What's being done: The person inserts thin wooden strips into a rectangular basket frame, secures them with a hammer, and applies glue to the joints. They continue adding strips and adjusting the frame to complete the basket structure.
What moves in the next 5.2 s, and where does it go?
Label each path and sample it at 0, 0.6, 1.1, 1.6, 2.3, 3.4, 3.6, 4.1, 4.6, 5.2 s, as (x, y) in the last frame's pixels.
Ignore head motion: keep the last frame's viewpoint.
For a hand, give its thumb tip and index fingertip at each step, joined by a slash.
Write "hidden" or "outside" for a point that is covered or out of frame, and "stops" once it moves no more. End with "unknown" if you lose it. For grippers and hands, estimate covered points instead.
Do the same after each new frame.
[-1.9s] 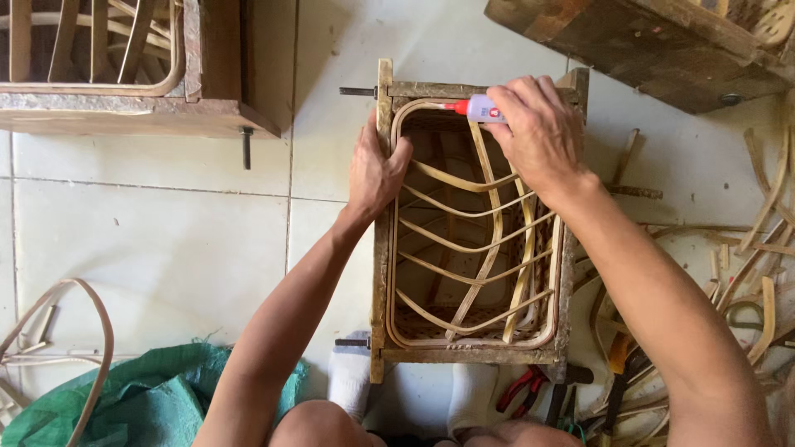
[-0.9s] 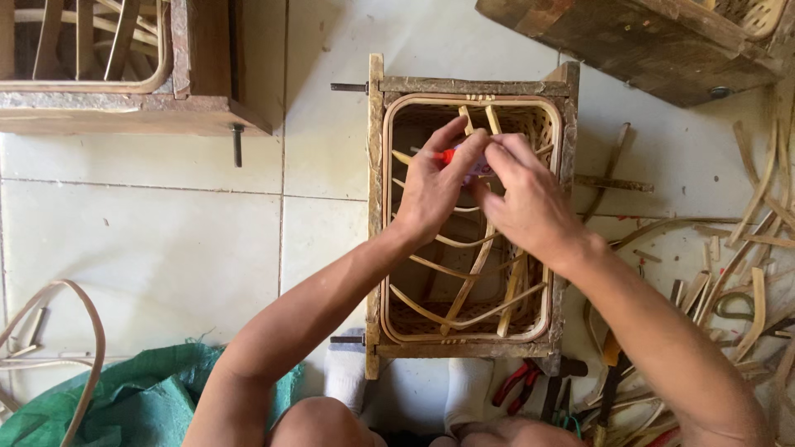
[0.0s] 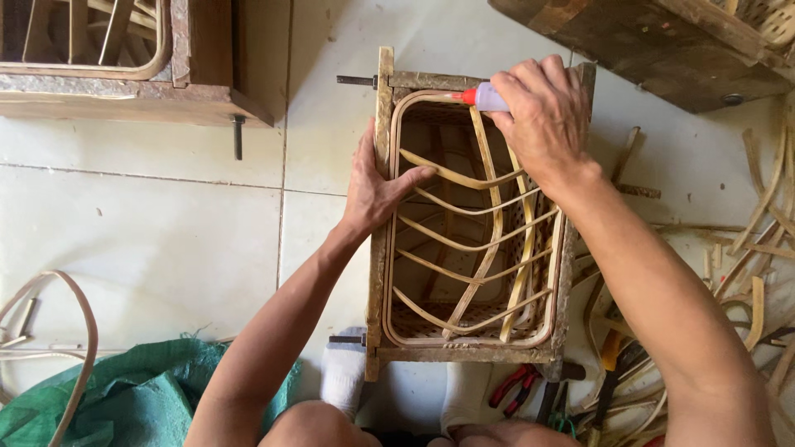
small glue bottle with red nozzle: (486, 97) (529, 101) (525, 101) (550, 105) (576, 103) (573, 183) (574, 184) (570, 219) (565, 235) (559, 260)
wooden mold frame holding a woven basket: (473, 220) (471, 220) (471, 219) (469, 219) (467, 213) stops
left hand: (430, 173)/(368, 116) (426, 172)/(369, 114) (423, 169)/(370, 112) (423, 167)/(379, 111) (421, 167)/(380, 117) (421, 158)/(390, 120) (422, 160)/(391, 119) (422, 159)/(392, 119) (421, 159)/(395, 124) (421, 159)/(395, 128)
right hand: (491, 108)/(498, 87) (530, 112)/(541, 90) (532, 108)/(541, 93) (561, 114)/(567, 98) (591, 116)/(598, 95) (575, 178)/(564, 194) (575, 176)/(565, 195) (571, 219)/(559, 228) (567, 233)/(555, 240) (560, 258)/(549, 267)

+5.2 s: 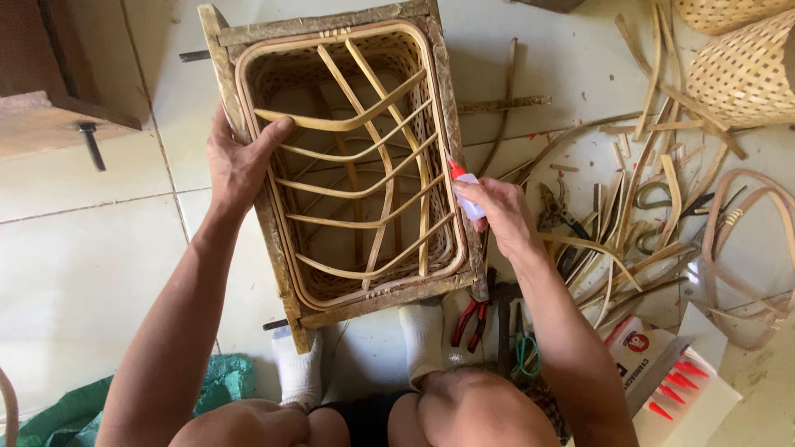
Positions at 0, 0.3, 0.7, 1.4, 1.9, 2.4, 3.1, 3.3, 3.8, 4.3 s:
small glue bottle with red nozzle: (466, 191) (482, 236) (477, 232) (491, 285) (484, 286) (487, 309) (491, 281) (489, 283) (466, 293) (444, 298)
wooden mold frame holding a woven basket: (350, 165) (352, 165) (351, 166) (350, 172) (350, 180) (353, 181) (357, 185) (358, 186) stops
left hand: (288, 123)/(257, 99) (291, 124)/(258, 99) (294, 124)/(261, 101) (267, 143)/(262, 135) (324, 326)/(282, 261) (321, 325)/(280, 268) (327, 334)/(286, 274) (328, 334)/(288, 275) (324, 334)/(277, 273) (323, 333)/(271, 272)
right hand: (464, 188)/(461, 201) (480, 232)/(473, 239) (475, 229)/(474, 240) (489, 282)/(482, 288) (481, 287)/(478, 290) (483, 312)/(478, 308) (499, 294)/(498, 268) (499, 293)/(497, 268) (474, 301)/(470, 278) (456, 306)/(450, 281)

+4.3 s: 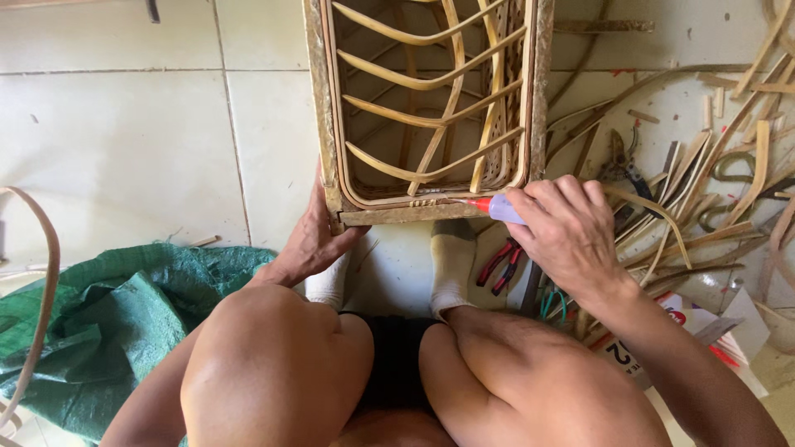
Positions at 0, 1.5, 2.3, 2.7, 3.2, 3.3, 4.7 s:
small glue bottle with red nozzle: (499, 209) (438, 207) (427, 163) (334, 92) (298, 100) (296, 103) outside
wooden mold frame holding a woven basket: (430, 82) (438, 71) (427, 58) (419, 44) (411, 41) (409, 41) (417, 42)
left hand: (364, 226)/(324, 153) (356, 229)/(318, 157) (340, 224)/(306, 151) (308, 196)/(288, 143) (317, 181)/(284, 144) (316, 181)/(283, 143) (323, 179)/(290, 141)
right hand: (508, 220)/(512, 190) (451, 219)/(450, 193) (428, 189)/(426, 153) (344, 85)/(326, 69) (302, 85)/(288, 76) (298, 86)/(285, 75) outside

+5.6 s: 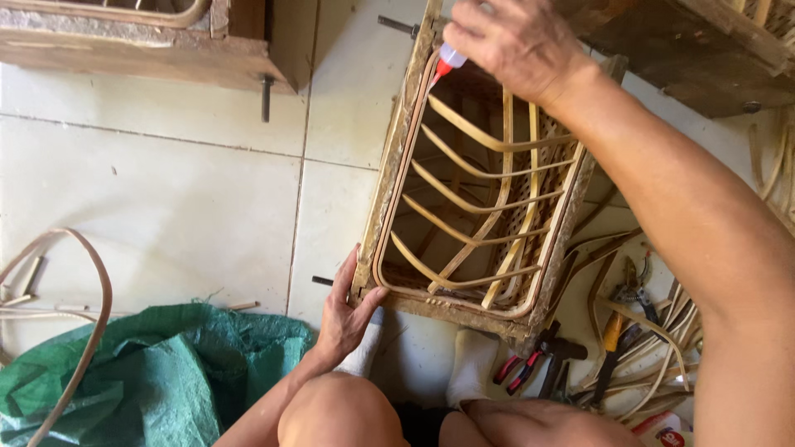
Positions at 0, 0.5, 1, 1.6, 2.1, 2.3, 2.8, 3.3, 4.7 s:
small glue bottle with red nozzle: (451, 57) (459, 34) (502, 13) (517, 56) (541, 69) (542, 68) (580, 80) (598, 92) (585, 171)
wooden mold frame holding a woven basket: (482, 180) (483, 179) (484, 181) (478, 185) (479, 182) (479, 181) (480, 181) (476, 183) (457, 176)
left hand: (383, 291)/(358, 247) (384, 291)/(361, 247) (384, 290)/(362, 245) (384, 289)/(362, 244) (384, 286)/(363, 244) (383, 287)/(362, 244) (384, 286)/(362, 243) (382, 285)/(362, 244) (371, 278)/(353, 247)
right hand: (466, 26)/(468, 33) (474, 8)/(476, 14) (533, 21)/(531, 5) (530, 67)/(539, 49) (549, 79)/(559, 62) (551, 78)/(560, 59) (584, 93)/(598, 72) (601, 104)/(616, 86) (592, 167)/(576, 182)

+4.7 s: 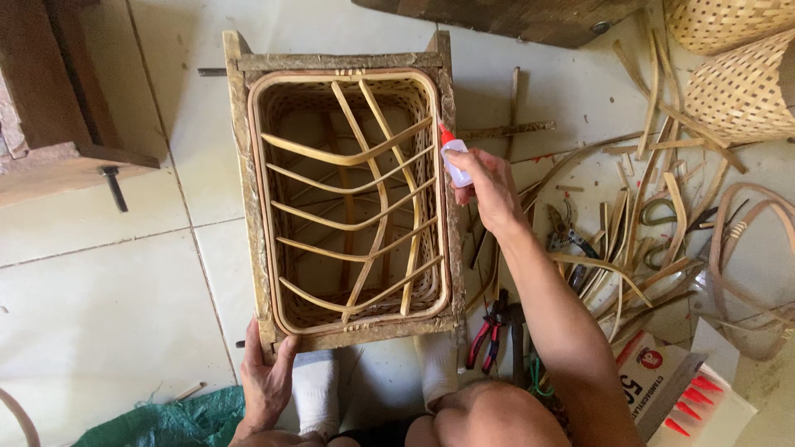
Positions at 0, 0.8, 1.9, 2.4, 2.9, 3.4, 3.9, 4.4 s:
small glue bottle with red nozzle: (455, 159) (459, 200) (468, 280) (469, 307) (475, 344) (487, 345) (476, 334) (463, 347)
wooden mold frame holding a woven basket: (350, 201) (352, 200) (358, 201) (357, 203) (358, 207) (361, 214) stops
left hand: (292, 337)/(267, 311) (293, 338)/(270, 312) (299, 342)/(272, 315) (298, 342)/(269, 314) (298, 343)/(270, 314) (314, 361)/(259, 321) (310, 359)/(257, 318) (308, 356)/(253, 316)
right hand: (455, 155)/(454, 171) (460, 195)/(455, 209) (471, 283)/(464, 288) (470, 307)/(465, 311) (474, 344)/(466, 344) (486, 357)/(491, 327) (488, 346)/(482, 320) (467, 356)/(466, 332)

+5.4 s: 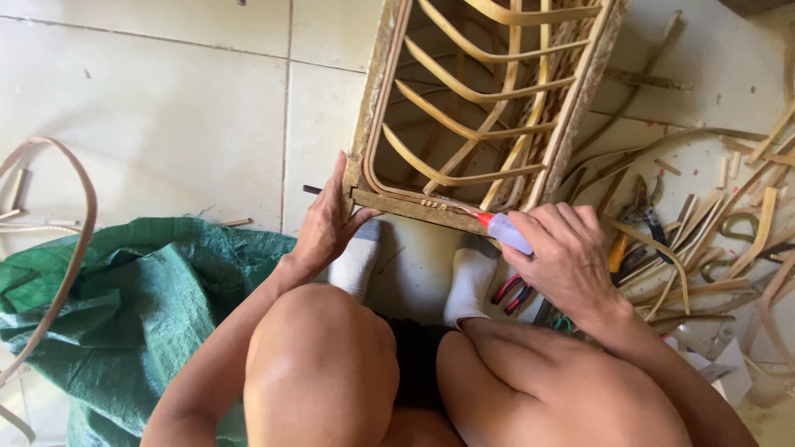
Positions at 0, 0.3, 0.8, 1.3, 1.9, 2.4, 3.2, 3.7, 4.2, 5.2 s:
small glue bottle with red nozzle: (504, 231) (506, 235) (471, 228) (446, 220) (428, 212) (392, 110) (389, 56) (405, 36) outside outside
left hand: (375, 214)/(338, 152) (375, 215)/(339, 155) (374, 214)/(336, 155) (371, 214)/(336, 155) (371, 215)/(334, 154) (359, 185)/(338, 152) (362, 186)/(343, 153) (363, 187)/(347, 154) stops
right hand: (504, 241)/(512, 221) (500, 244)/(510, 218) (476, 234)/(481, 215) (448, 227)/(456, 209) (430, 216)/(438, 201) (403, 104)/(385, 90) (395, 34)/(388, 24) (414, 11)/(404, 5) outside outside

